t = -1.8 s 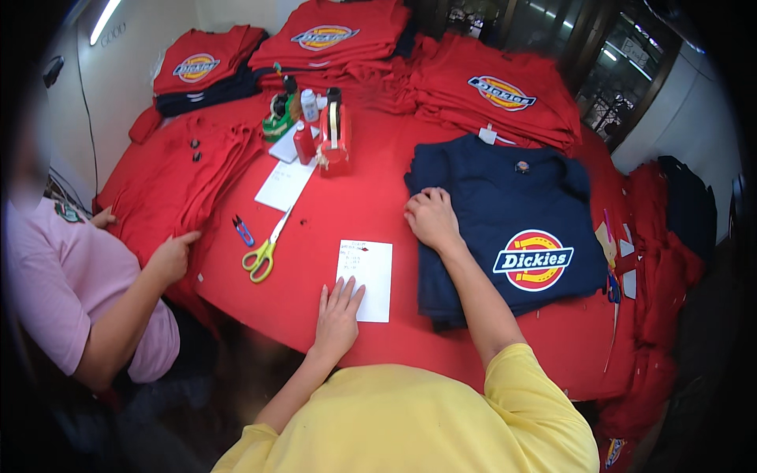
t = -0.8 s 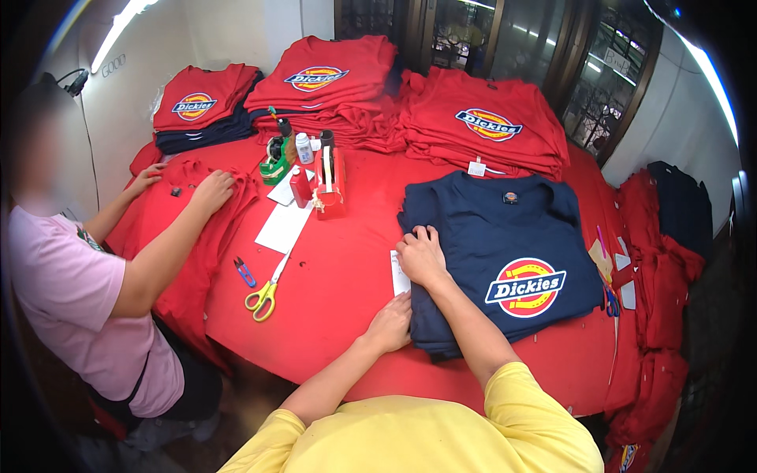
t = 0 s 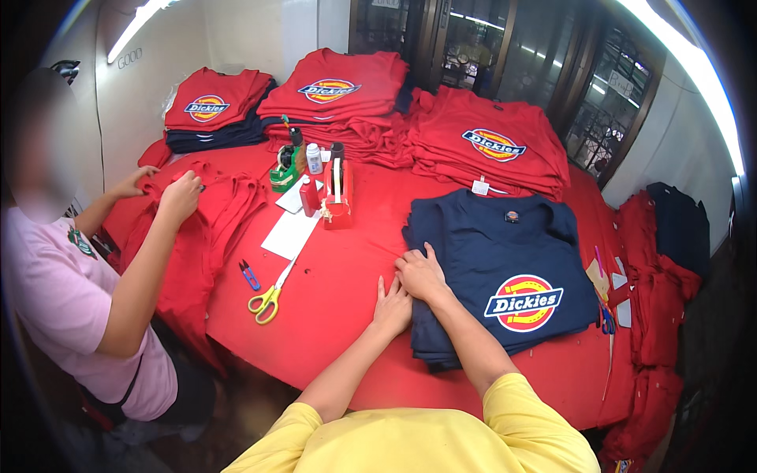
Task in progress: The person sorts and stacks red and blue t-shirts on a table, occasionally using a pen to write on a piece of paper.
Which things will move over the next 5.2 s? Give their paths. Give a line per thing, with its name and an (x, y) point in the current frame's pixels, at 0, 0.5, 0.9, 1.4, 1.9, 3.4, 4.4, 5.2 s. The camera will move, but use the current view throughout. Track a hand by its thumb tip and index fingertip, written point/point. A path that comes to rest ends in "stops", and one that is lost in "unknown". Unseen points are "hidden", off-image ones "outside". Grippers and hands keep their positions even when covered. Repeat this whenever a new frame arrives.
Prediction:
white paper card with handwriting: hidden hidden hidden hidden hidden (241, 233) (301, 160) (314, 182)
left hand: (415, 305)/(416, 286) (414, 301)/(412, 279) (413, 304)/(413, 283) (411, 305)/(412, 283) (410, 299)/(411, 285) (237, 277)/(242, 260) (262, 210)/(272, 190) (291, 230)/(297, 209)

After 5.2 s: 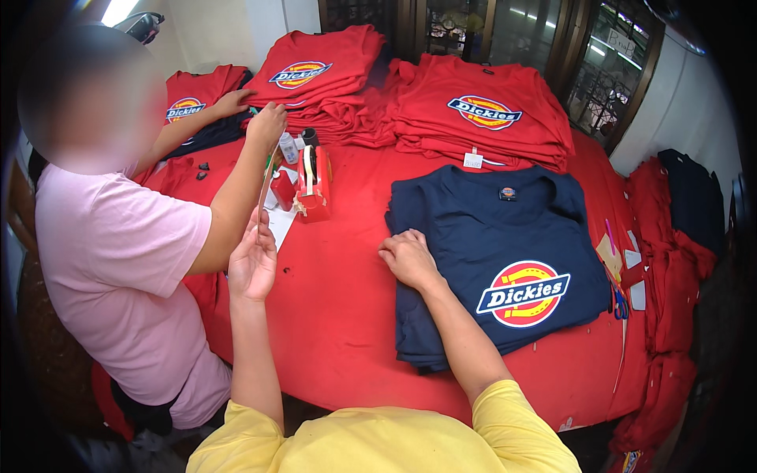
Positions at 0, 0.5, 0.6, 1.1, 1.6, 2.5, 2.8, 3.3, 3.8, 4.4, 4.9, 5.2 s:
stack of navy Dickies t-shirts: (499, 263) (499, 263) (499, 263) (499, 263) (499, 263) (499, 264) (500, 260) (510, 294) (539, 313) (496, 309) (503, 309) (503, 309)
white paper card with handwriting: (267, 181) (246, 221) (262, 237) (272, 272) (325, 281) stops
left hand: (255, 233)/(261, 209) (243, 261)/(248, 245) (257, 269)/(259, 255) (253, 292)/(257, 279) (322, 324)/(304, 302) (454, 264)/(429, 239) (445, 251)/(408, 229) (427, 254)/(391, 243) (504, 198)/(477, 153) (444, 214)/(430, 209) (444, 218)/(429, 211) (451, 217)/(438, 207)
right hand: (383, 252)/(384, 250) (383, 252)/(383, 250) (382, 253)/(383, 251) (383, 252)/(384, 251) (382, 253)/(381, 251) (581, 271)/(587, 263) (574, 261)/(580, 254) (580, 322)/(584, 320) (615, 247)/(625, 221) (564, 225)/(560, 230) (579, 242)/(581, 243) (579, 227)/(580, 237)

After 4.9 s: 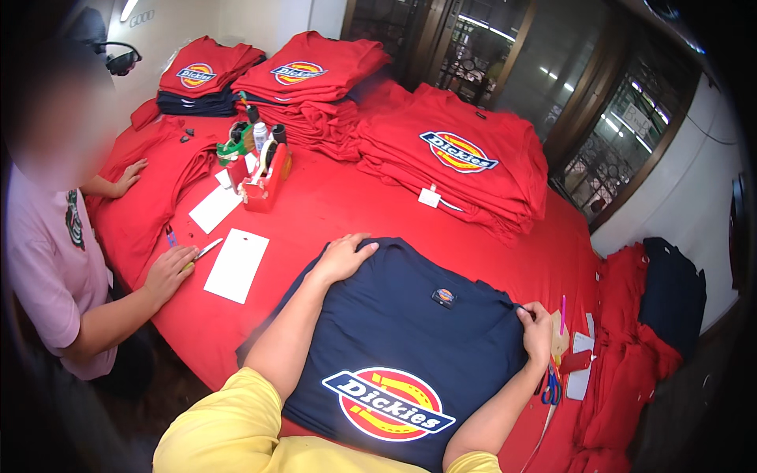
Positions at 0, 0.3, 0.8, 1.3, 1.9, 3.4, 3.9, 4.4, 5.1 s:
right hand: (519, 311)/(522, 313) (526, 295)/(524, 306) (513, 294)/(508, 294) (512, 294)/(508, 293) unknown

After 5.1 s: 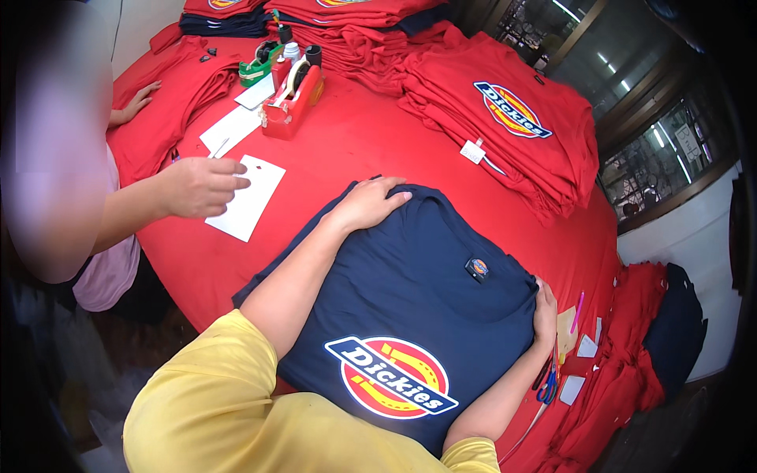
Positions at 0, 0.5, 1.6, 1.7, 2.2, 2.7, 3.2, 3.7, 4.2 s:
stack of navy Dickies t-shirts: (414, 324) (414, 324) (414, 324) (414, 324) (414, 324) (414, 324) (414, 324) (420, 321) (460, 276)
left hand: (400, 204)/(397, 181) (413, 201)/(407, 187) (419, 201)/(411, 185) (419, 201)/(411, 185) (417, 203)/(409, 190) (409, 208)/(404, 186) (267, 219)/(263, 193) (298, 294)/(294, 263) (345, 241)/(325, 212)

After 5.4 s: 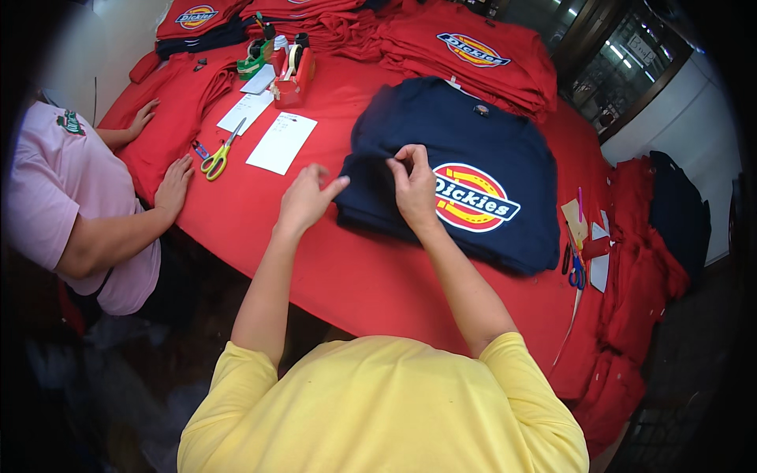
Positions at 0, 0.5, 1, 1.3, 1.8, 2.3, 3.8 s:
left hand: (338, 173)/(325, 181) (341, 196)/(336, 193) (352, 203)/(344, 202) (361, 191)/(350, 197) (351, 205)/(353, 193) (353, 204)/(351, 195) (354, 208)/(349, 199)
right hand: (387, 167)/(391, 163) (371, 204)/(373, 198) (380, 205)/(382, 198) (399, 198)/(404, 196) (394, 203)/(391, 198) (384, 196)/(397, 200) (390, 193)/(408, 183)

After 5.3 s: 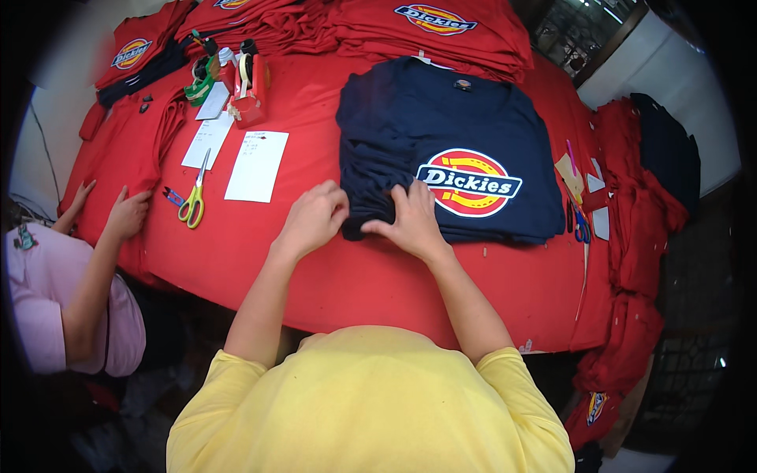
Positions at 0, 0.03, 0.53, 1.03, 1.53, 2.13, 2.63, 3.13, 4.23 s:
stack of navy Dickies t-shirts: (450, 156) (451, 156) (455, 154) (460, 145) (452, 150) stops
white paper card with handwriting: (257, 167) (257, 167) (257, 167) (257, 167) (257, 167) (257, 167) (277, 196) (277, 203) (341, 235)
left hand: (352, 222)/(346, 204) (356, 220)/(349, 203) (364, 220)/(355, 207) (399, 189)/(382, 179) (363, 203)/(354, 187) (243, 186)/(232, 171) (291, 246)/(277, 218) (286, 251)/(278, 226) (342, 289)/(343, 273)
right hand: (378, 213)/(394, 193) (378, 211)/(394, 192) (396, 185)/(408, 171) (435, 149)/(449, 135) (424, 185)/(429, 160) (387, 228)/(390, 207) (267, 114)/(268, 111) (208, 41)/(211, 38) (348, 279)/(349, 267)

